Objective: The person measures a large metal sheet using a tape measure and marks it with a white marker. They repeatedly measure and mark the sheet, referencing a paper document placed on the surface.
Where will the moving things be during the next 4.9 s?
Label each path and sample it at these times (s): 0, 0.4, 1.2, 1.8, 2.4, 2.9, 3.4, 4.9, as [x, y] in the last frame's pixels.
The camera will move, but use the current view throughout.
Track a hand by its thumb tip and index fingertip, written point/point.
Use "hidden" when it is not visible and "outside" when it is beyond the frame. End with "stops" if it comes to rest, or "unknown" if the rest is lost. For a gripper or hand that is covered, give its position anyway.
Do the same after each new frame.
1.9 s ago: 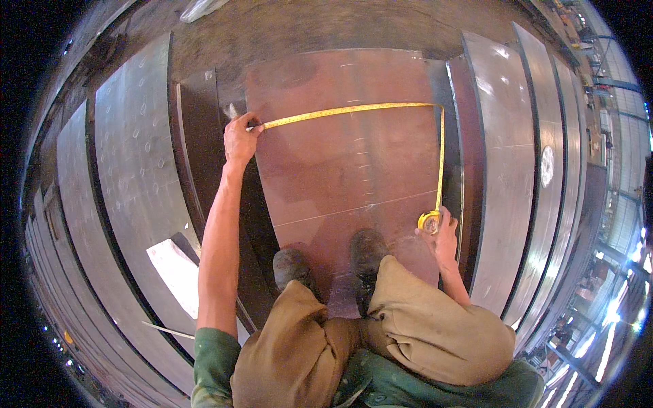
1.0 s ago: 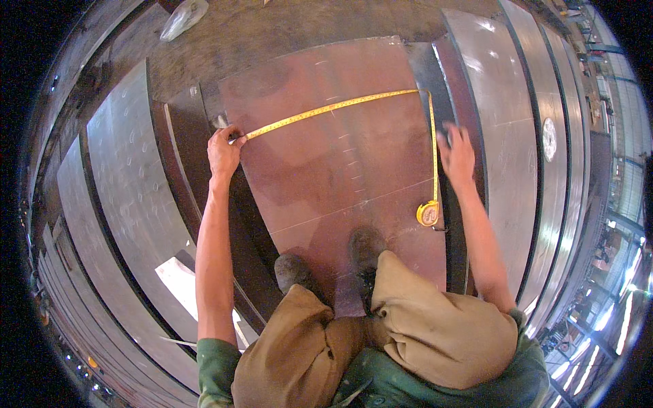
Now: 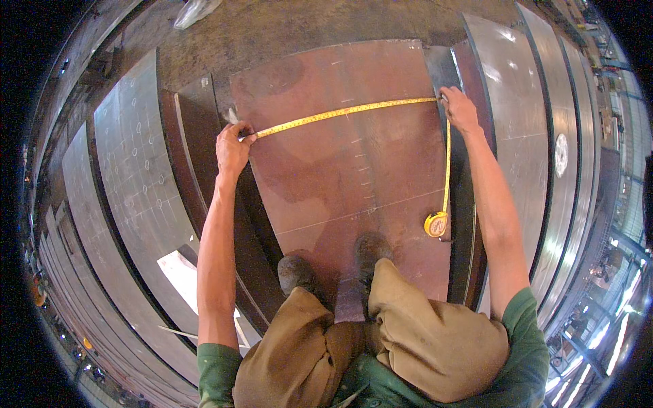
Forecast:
yellow tape measure: [377, 105] [373, 105] [370, 103] [376, 103] [371, 102] [362, 106] [361, 112] [355, 114]
white chalk marker: [443, 98] [442, 113] [398, 149] [396, 176] [242, 258] [206, 235] [212, 195] [227, 212]
stained paper document: [182, 279] [182, 279] [182, 279] [182, 279] [182, 279] [192, 284] [178, 250] [179, 244]
left hand: [254, 136]/[249, 129] [254, 135]/[249, 128] [256, 131]/[252, 125] [274, 106]/[275, 103] [278, 93]/[281, 89] [275, 103]/[276, 100] [269, 113]/[273, 108] [266, 119]/[270, 116]
right hand: [441, 100]/[440, 91] [440, 112]/[449, 102] [395, 150]/[391, 147] [393, 177]/[394, 174] [243, 259]/[240, 254] [197, 246]/[202, 247] [198, 200]/[202, 204] [208, 212]/[224, 213]

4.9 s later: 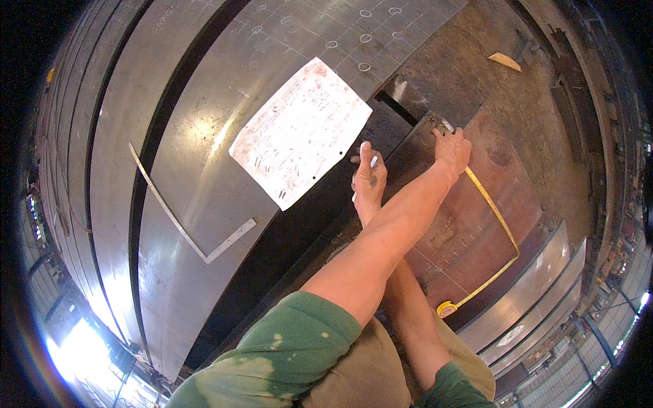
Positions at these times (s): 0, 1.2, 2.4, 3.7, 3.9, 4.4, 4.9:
yellow tape measure: [503, 220] [506, 227] [496, 217] [492, 211] stops
white chalk marker: [373, 161] [499, 312] [487, 246] [496, 222] stops
left hand: [460, 149]/[459, 148] [457, 149]/[458, 147] [442, 144]/[445, 136] stops
right hand: [368, 143]/[359, 153] [492, 311]/[496, 307] [487, 245]/[487, 241] [496, 223]/[493, 225] stops

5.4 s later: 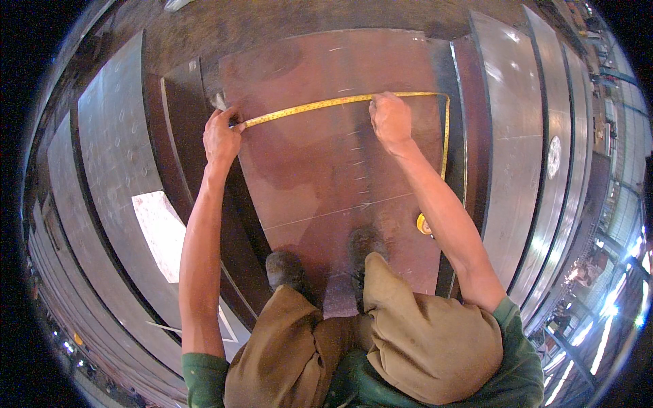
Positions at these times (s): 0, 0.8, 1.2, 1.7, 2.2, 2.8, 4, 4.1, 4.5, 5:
white chalk marker: [372, 101] [401, 130] [400, 129] [395, 114] [391, 99] [388, 100] [389, 97] [389, 97] [395, 124] hidden
left hand: [240, 123]/[235, 111] [240, 126]/[235, 116] [241, 124]/[235, 117] [240, 124]/[235, 115] [240, 124]/[235, 117] [240, 123]/[236, 117] [239, 124]/[235, 116] [237, 125]/[234, 118] [248, 111]/[255, 103] [259, 104]/[262, 99]
right hand: [372, 106]/[377, 109] [404, 133]/[405, 130] [402, 132]/[404, 128] [396, 117]/[399, 114] [392, 101]/[397, 100] [389, 101]/[394, 100] [389, 99]/[395, 100] [386, 99]/[395, 98] [385, 126]/[394, 123] [257, 247]/[256, 225]

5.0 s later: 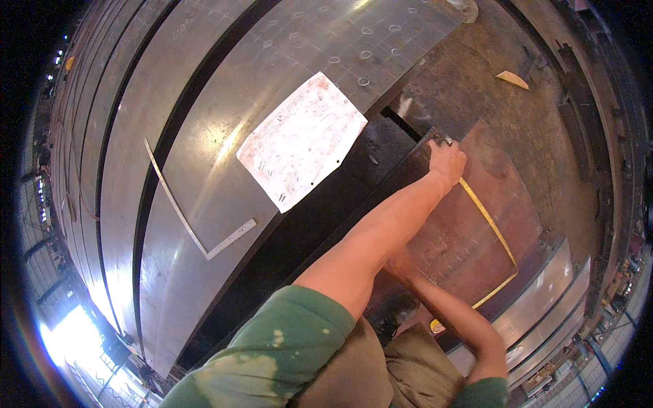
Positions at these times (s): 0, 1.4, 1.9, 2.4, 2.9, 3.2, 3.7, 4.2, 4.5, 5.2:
yellow tape measure: [501, 238] [484, 225] [486, 226] [491, 229] stops
white chalk marker: hidden [444, 248] [459, 249] [454, 243] [452, 233] [454, 226] [457, 227] [457, 231] [458, 236] [456, 242]
stained paper document: [301, 141] [415, 231] [420, 234] [406, 231] [401, 229] stops
left hand: [454, 163]/[455, 161] [427, 152]/[431, 145] [429, 151]/[433, 144] [433, 152]/[441, 142] stops
right hand: [358, 236]/[371, 221] [443, 238]/[431, 246] [457, 236]/[448, 240] [448, 233]/[442, 236] [445, 225]/[445, 230] [447, 221]/[448, 227] [450, 219]/[451, 222] [449, 219]/[451, 224] [452, 225]/[451, 229] [451, 233]/[449, 236]

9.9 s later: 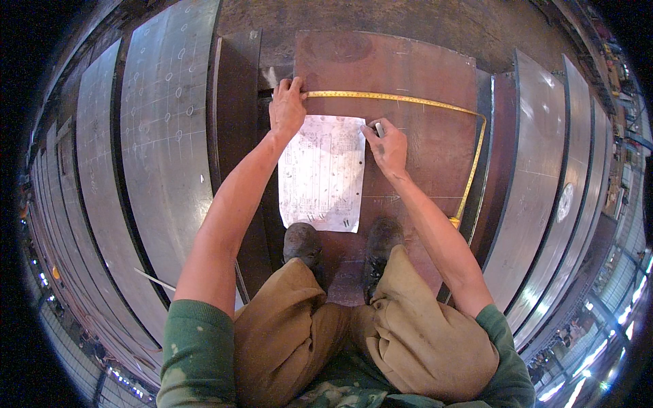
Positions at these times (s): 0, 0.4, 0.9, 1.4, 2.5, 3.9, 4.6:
white chalk marker: hidden [379, 129] [378, 129] [378, 129] [382, 125] [378, 127] [460, 132]

